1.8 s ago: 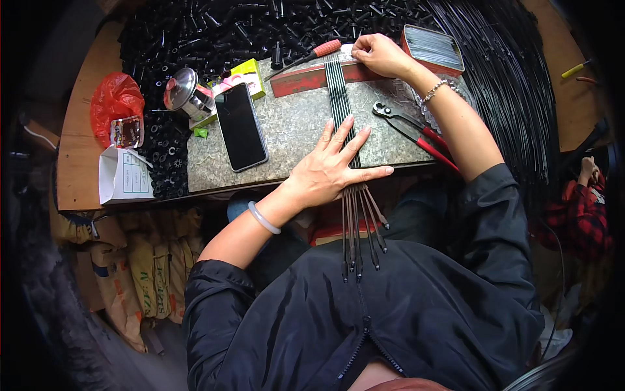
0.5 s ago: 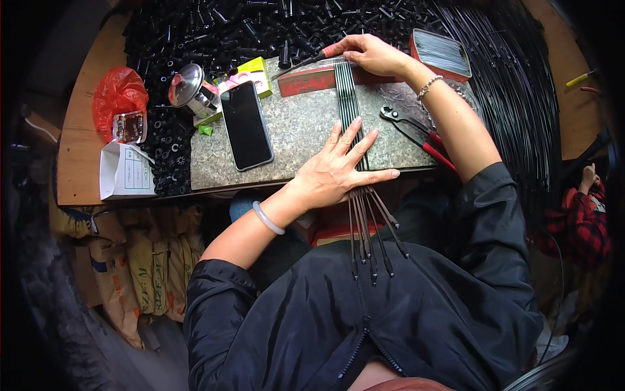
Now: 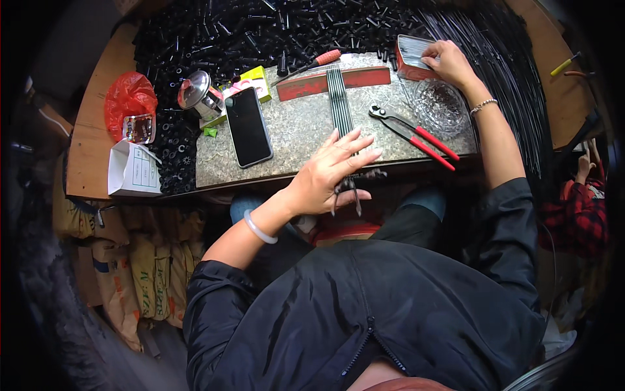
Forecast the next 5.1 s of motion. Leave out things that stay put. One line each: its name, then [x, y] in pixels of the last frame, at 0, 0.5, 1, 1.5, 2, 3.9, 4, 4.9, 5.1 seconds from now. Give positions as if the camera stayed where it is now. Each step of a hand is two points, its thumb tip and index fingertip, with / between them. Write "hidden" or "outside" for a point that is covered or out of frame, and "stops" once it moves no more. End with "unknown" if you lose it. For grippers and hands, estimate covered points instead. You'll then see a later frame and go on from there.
bundle of black umbrella ribs: [347, 152] [357, 164] [359, 174] [362, 178] [368, 185] [330, 228] [349, 226] [417, 261] [377, 274]
thin metal wire: hidden hidden [419, 182] [412, 190] [404, 201] hidden hidden hidden [373, 182]
left hand: [367, 193]/[380, 151] [391, 181]/[401, 154] [385, 185]/[393, 169] [385, 194]/[390, 172] [390, 215]/[385, 181] [295, 239]/[312, 211] [324, 243]/[347, 220] [411, 317]/[425, 207] [344, 121]/[343, 113]
right hand: [423, 56]/[426, 55] [437, 57]/[437, 53] [448, 178]/[449, 173] [439, 188]/[436, 185] [427, 199]/[422, 190] [303, 241]/[306, 223] [314, 235]/[314, 218] [378, 198]/[360, 193] [381, 197]/[361, 211]

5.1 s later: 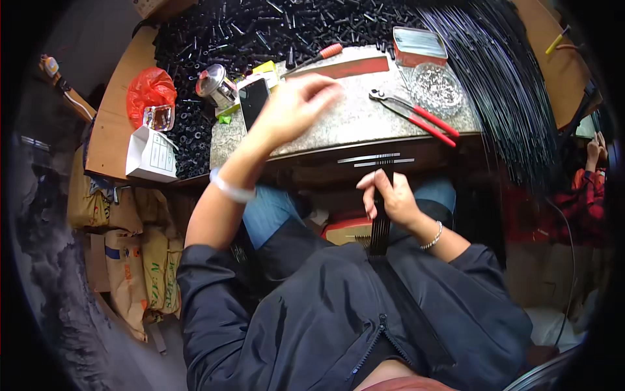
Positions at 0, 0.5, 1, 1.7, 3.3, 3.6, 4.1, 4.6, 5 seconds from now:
bundle of black umbrella ribs: [380, 249] [377, 242] [377, 235] [378, 239] [374, 253] stops
thin metal wire: [384, 163] [379, 155] [379, 151] [386, 157] [370, 168] [374, 166] [379, 164] [372, 161] [368, 159]
black plastic umbrella top cap: [291, 59] hidden hidden [332, 35] [313, 161] [314, 174] [318, 172] [321, 165] [323, 163]
slim black plastic runner tube: hidden hidden hidden hidden [350, 160] [356, 161] [356, 168] [356, 173] [356, 173]
left hand: [337, 94]/[338, 91] [287, 63]/[277, 55] [341, 48]/[330, 39] [345, 40]/[344, 38] [345, 158]/[354, 156] [338, 166]/[354, 154] [357, 172]/[354, 152] [351, 168]/[355, 158] [352, 168]/[355, 164]
right hand: [379, 169]/[362, 187] [373, 163]/[356, 179] [371, 161]/[355, 175] [379, 169]/[360, 180] [364, 190]/[357, 194] [364, 190]/[354, 186] [366, 187]/[354, 185] [372, 180]/[350, 189] [373, 174]/[351, 197]

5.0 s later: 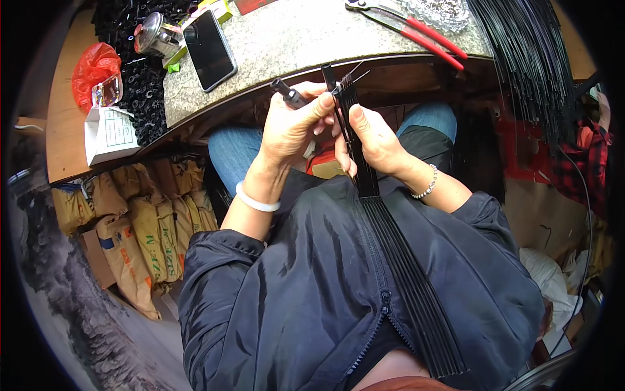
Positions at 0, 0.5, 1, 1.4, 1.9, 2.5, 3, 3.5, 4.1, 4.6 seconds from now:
bundle of black umbrella ribs: [372, 201] [372, 201] [372, 199] [371, 201] [372, 201] [373, 199] [372, 199] [373, 198] [369, 194] [353, 146]
thin metal wire: [348, 76] [345, 76] [348, 75] [338, 85] [342, 81] [343, 78] [345, 82] [348, 87] [364, 80] hidden
thin metal wire: [353, 83] [351, 80] [357, 81] [352, 87] [358, 83] [358, 80] [362, 83] [367, 83] [371, 83] hidden
black plastic umbrella top cap: [289, 94] [287, 92] [286, 131] [281, 52] [323, 54] [320, 53] [321, 54] [331, 59] [341, 62] [334, 38]
slim black plastic runner tube: [338, 102] [337, 100] [336, 96] [332, 102] [339, 106] [340, 104] [342, 106] [347, 109] [355, 123] [344, 110]
left hand: [330, 96]/[335, 90] [327, 95]/[331, 87] [322, 98]/[311, 92] [271, 41]/[295, 30] [312, 46]/[338, 45] [317, 52]/[332, 50] [326, 68]/[339, 62] [333, 92]/[345, 61] [349, 109]/[352, 74] [310, 86]/[346, 64]
right hand: [360, 103]/[334, 133] [357, 98]/[329, 144] [357, 100]/[343, 144] [353, 107]/[340, 150] [357, 102]/[343, 145] [358, 99]/[343, 144] [361, 101]/[345, 147] [366, 102]/[349, 148] [372, 108]/[358, 153] [362, 104]/[338, 134]

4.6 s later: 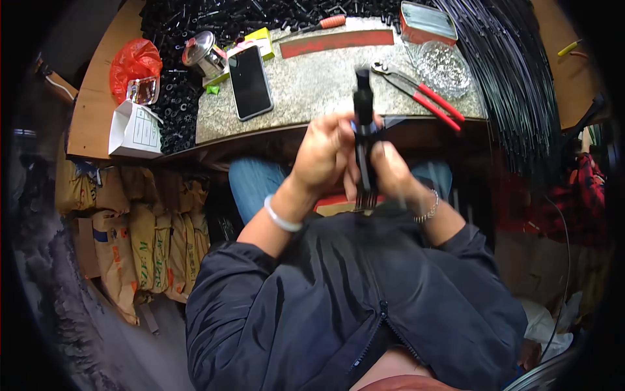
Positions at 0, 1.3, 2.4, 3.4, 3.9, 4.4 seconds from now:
bundle of black umbrella ribs: [366, 186] [333, 131] [335, 128] [335, 133] [332, 132] [330, 133]
black plastic umbrella top cap: [363, 100] [332, 80] [332, 80] [330, 82] [325, 81] [321, 79]
left hand: [343, 135]/[369, 121] [341, 114]/[337, 97] [341, 112]/[338, 97] [335, 114]/[332, 99] [329, 111]/[328, 96] [323, 110]/[324, 94]
right hand: [378, 153]/[354, 176] [351, 129]/[346, 116] [349, 125]/[346, 119] [351, 127]/[340, 122] [344, 129]/[336, 120] [338, 126]/[333, 119]

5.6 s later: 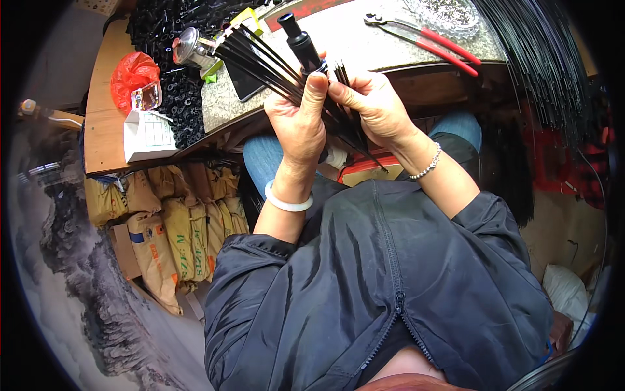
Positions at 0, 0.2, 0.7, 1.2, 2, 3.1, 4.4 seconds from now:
left hand: [317, 75]/[316, 57] [310, 74]/[306, 52] [305, 74]/[303, 54] [306, 73]/[305, 53] [304, 66]/[309, 50] [307, 67]/[312, 49] [306, 71]/[310, 54]
right hand: [333, 88]/[323, 88] [326, 88]/[320, 83] [331, 85]/[323, 84] [330, 87]/[321, 78] [333, 74]/[327, 75] [333, 82]/[323, 80] [329, 87]/[324, 82]

